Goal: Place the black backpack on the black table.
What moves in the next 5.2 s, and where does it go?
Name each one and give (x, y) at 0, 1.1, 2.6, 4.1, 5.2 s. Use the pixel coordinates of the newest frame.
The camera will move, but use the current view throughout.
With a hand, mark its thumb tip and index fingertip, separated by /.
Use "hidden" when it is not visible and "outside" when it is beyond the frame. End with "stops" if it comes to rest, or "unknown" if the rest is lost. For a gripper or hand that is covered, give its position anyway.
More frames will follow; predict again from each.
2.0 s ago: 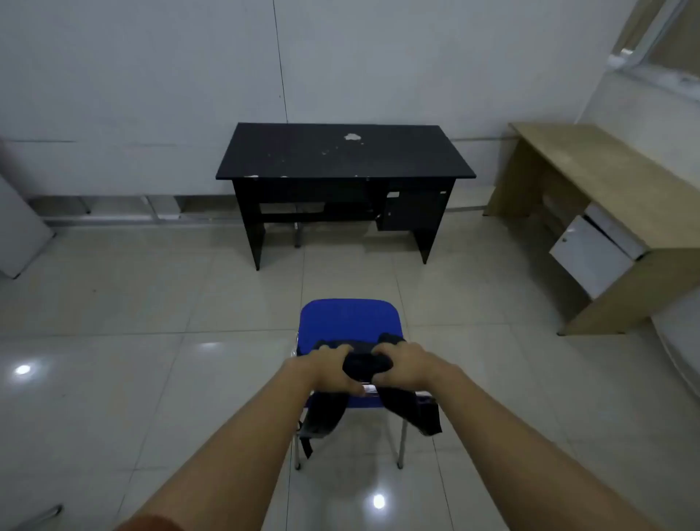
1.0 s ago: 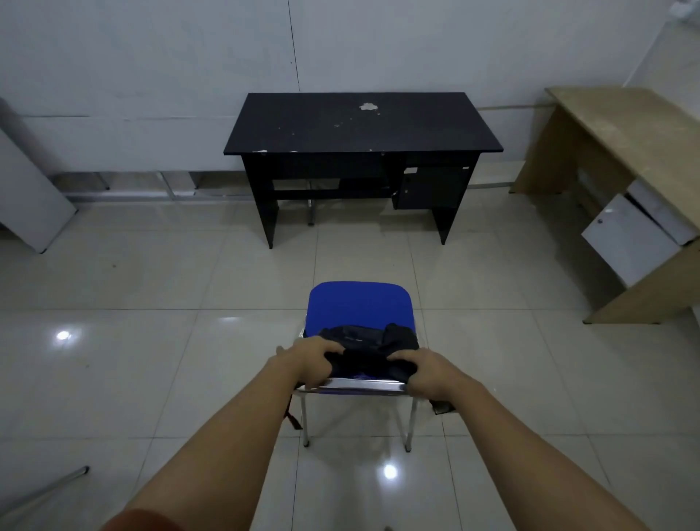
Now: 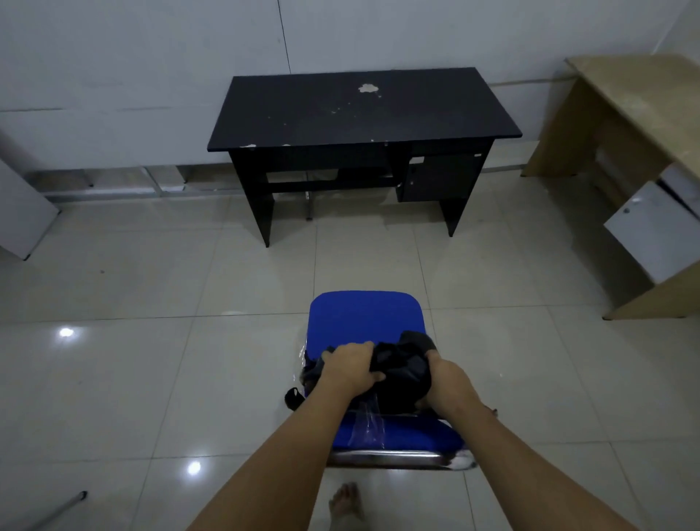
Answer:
black backpack: (388, 376) (485, 312) (535, 64) (460, 9) (451, 23)
left hand: (383, 376)/(370, 350) (516, 230)/(520, 226) outside outside outside
right hand: (412, 402)/(424, 360) (547, 275)/(549, 220) outside outside outside

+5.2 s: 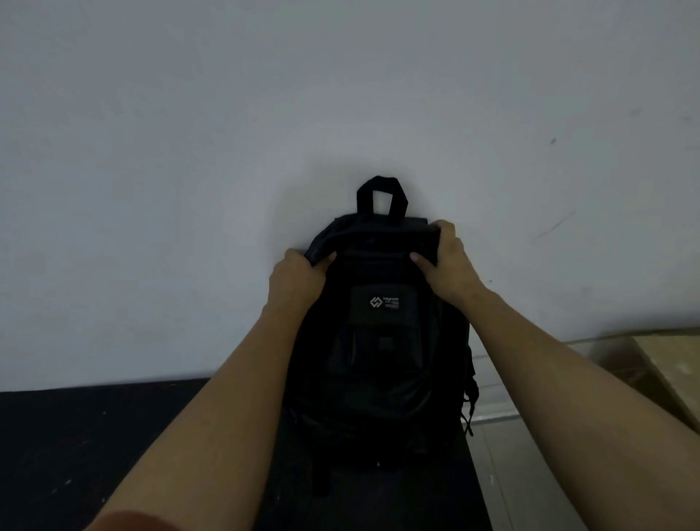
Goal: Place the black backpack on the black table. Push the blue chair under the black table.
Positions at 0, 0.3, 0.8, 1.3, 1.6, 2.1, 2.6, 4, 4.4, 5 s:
left hand: (335, 251)/(314, 267) (333, 267)/(303, 271) (318, 311)/(270, 268) outside unknown
right hand: (409, 255)/(427, 227) (409, 263)/(432, 234) (425, 329)/(441, 275) outside unknown

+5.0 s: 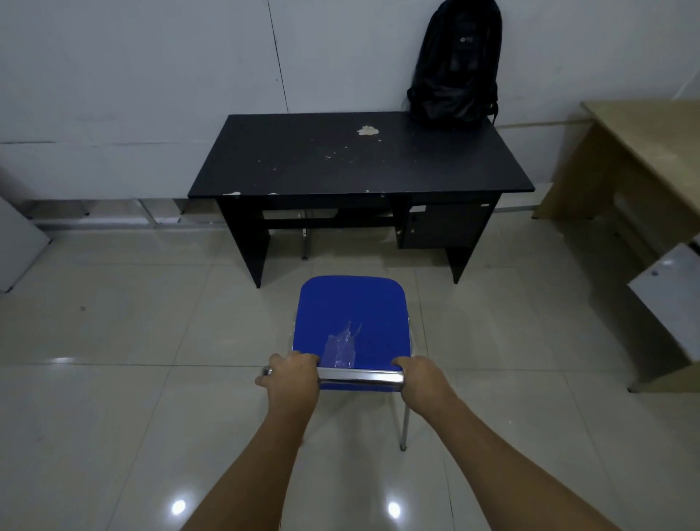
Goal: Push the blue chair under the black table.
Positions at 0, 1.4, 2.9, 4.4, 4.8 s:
blue chair: (352, 334) (362, 188) (351, 212) stops
left hand: (306, 382)/(313, 370) (331, 176)/(335, 178) (341, 199)/(327, 216) (320, 200)/(312, 207) (315, 199)/(310, 204)
right hand: (406, 383)/(393, 370) (387, 181)/(383, 179) (379, 207)/(381, 215) (383, 203)/(392, 208) (389, 200)/(395, 209)

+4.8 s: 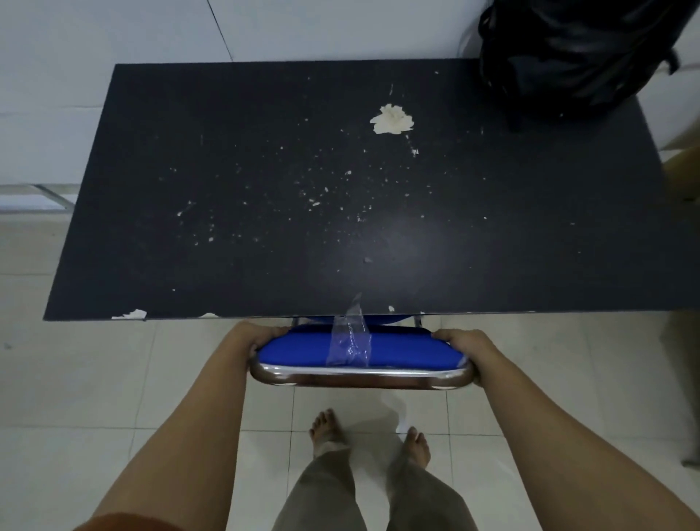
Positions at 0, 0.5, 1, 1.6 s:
blue chair: (361, 350) (354, 356) (359, 355) (366, 399)
left hand: (290, 333)/(281, 345) (325, 368)/(308, 340) (308, 366)/(320, 344) (307, 401)/(272, 339)
right hand: (433, 337)/(442, 349) (389, 371)/(408, 335) (427, 370)/(405, 337) (423, 414)/(426, 351)

